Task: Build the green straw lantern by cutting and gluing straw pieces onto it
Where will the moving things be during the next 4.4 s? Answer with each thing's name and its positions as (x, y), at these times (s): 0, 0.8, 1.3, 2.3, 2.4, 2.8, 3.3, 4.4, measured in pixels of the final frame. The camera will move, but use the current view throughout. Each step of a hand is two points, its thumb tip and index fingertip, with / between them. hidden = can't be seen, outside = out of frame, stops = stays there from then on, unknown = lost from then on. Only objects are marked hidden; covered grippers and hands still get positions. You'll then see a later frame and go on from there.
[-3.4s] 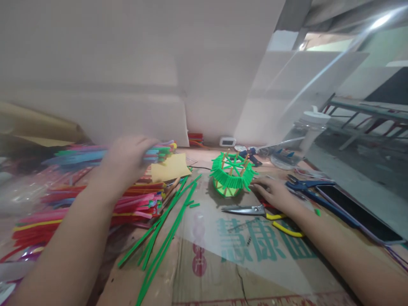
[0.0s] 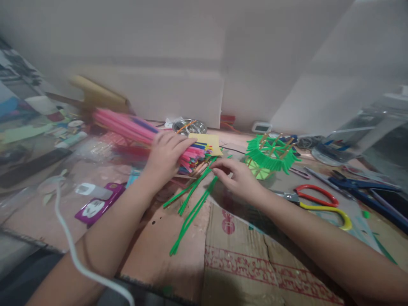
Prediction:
bundle of multicolored straws: (150, 140) (158, 149) (157, 148) (170, 148) stops
long light blue straw: hidden hidden hidden (329, 108) (332, 117) (336, 168) (317, 187) (347, 169)
left hand: (181, 155)/(196, 141) (174, 161)/(181, 160) (181, 167)/(183, 164) (291, 77)/(279, 100) (301, 79)/(283, 98) (284, 146)/(276, 149) (258, 136)/(252, 138) (257, 168)/(249, 171)
right hand: (214, 169)/(209, 170) (191, 173)/(192, 170) (192, 172)/(191, 171) outside outside (398, 170)/(380, 163) (298, 185)/(293, 190) (364, 164)/(333, 158)

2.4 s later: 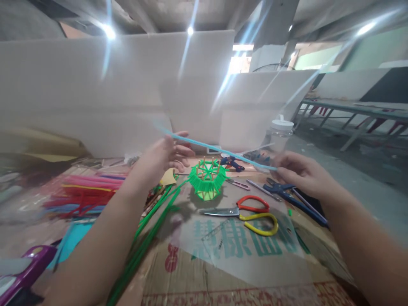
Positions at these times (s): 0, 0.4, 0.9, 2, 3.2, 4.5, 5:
long light blue straw: (217, 149) (237, 183) (242, 199) (244, 183) (219, 179) stops
left hand: (176, 132)/(189, 137) (195, 174)/(194, 175) (186, 165)/(187, 166) (191, 193)/(189, 196) (209, 183)/(209, 184) stops
right hand: (272, 170)/(276, 173) (273, 177)/(269, 172) (228, 201)/(227, 205) (253, 177)/(235, 175) (223, 181)/(219, 179) (222, 183)/(218, 183) (225, 183)/(223, 182)

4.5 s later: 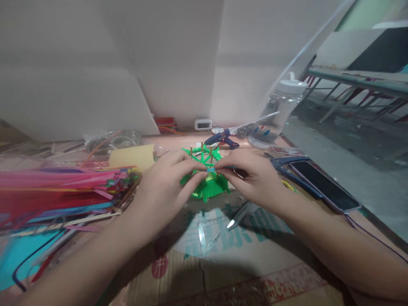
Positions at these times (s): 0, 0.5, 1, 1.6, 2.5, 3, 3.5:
long light blue straw: (214, 170) (215, 168) (215, 169) (230, 174) (271, 188) (275, 186) (319, 157)
scissors with red and yellow handles: (245, 208) (245, 208) (245, 208) (245, 208) (245, 208) (245, 208) (274, 207)
left hand: (204, 173)/(205, 172) (203, 173)/(203, 173) (204, 172)/(203, 172) (217, 187)/(228, 177) (166, 157)/(175, 166) (184, 165)/(186, 174) (184, 150)/(183, 163)
right hand: (219, 170)/(214, 170) (224, 169)/(220, 168) (223, 169)/(218, 169) (229, 174)/(228, 177) (282, 140)/(276, 138) unknown

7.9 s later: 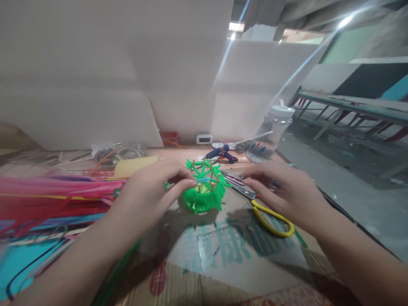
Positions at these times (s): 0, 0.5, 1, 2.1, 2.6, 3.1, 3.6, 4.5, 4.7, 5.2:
short light blue straw piece: (202, 181) (207, 184) (218, 205) (223, 222) (219, 205) (192, 168) (194, 179) (194, 170) stops
dark blue hot glue gun: (220, 152) (220, 152) (220, 152) (220, 152) (220, 152) (220, 152) (229, 147) (240, 170) (236, 172) (235, 173)
left hand: (194, 180)/(189, 187) (196, 183)/(193, 184) (217, 207)/(216, 207) (213, 218)/(214, 225) (210, 209)/(206, 215) (183, 171)/(182, 173) (188, 181)/(187, 186) (189, 171)/(189, 174) stops
right hand: (245, 178)/(239, 177) (216, 183)/(220, 185) (227, 204)/(227, 204) (231, 223)/(224, 226) (227, 206)/(226, 209) (229, 162)/(230, 150) (226, 154)/(230, 154) (240, 181)/(237, 171) (235, 183)/(234, 170) (232, 184)/(238, 178)

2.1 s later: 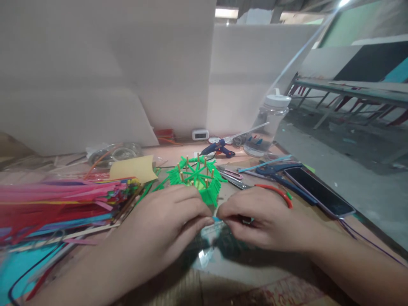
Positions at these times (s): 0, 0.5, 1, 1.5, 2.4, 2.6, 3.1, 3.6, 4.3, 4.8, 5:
short light blue straw piece: (216, 219) (212, 202) (183, 166) (186, 177) (187, 167) stops
dark blue hot glue gun: (217, 147) (217, 147) (217, 147) (224, 141) (234, 164) (231, 166) (231, 167) (233, 166) (235, 164) stops
left hand: (206, 216)/(207, 223) (203, 206)/(199, 213) (173, 169)/(173, 172) (180, 179)/(180, 184) (182, 169)/(182, 172) stops
right hand: (225, 220)/(218, 222) (221, 203)/(220, 206) (226, 157)/(226, 144) (222, 148)/(226, 149) (234, 176)/(232, 165) (229, 178)/(229, 165) (226, 180)/(233, 173) (226, 179)/(235, 173) (230, 177)/(236, 178) (227, 179)/(231, 172) (228, 178)/(230, 172)

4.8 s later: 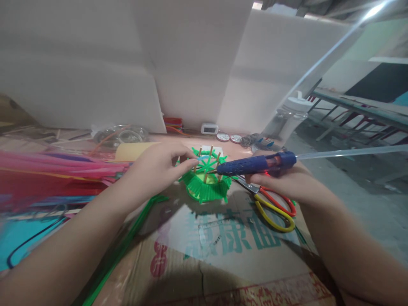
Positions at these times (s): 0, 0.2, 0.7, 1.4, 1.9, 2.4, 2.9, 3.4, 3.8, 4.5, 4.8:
short light blue straw piece: (203, 159) (203, 159) (203, 159) (199, 153) (199, 154) (214, 173) (216, 172) (217, 172) (215, 173) stops
dark blue hot glue gun: (258, 164) (258, 164) (259, 165) (263, 129) (226, 144) stops
left hand: (199, 161)/(195, 163) (199, 161)/(195, 164) (198, 160)/(195, 164) (193, 154)/(192, 160) (192, 157)/(190, 160) (205, 173)/(201, 177) (209, 172)/(206, 177) (207, 182)/(206, 173) (207, 179)/(205, 179) (207, 176)/(206, 174) (203, 172)/(207, 170)
right hand: (244, 177)/(245, 171) (244, 176)/(244, 170) (244, 178)/(248, 175) (256, 137)/(249, 139) (223, 150)/(225, 148) (252, 160)/(249, 161) (224, 175)/(222, 173) (228, 173)/(226, 175) (225, 174)/(223, 176) (224, 175)/(221, 178) (222, 176)/(220, 176)

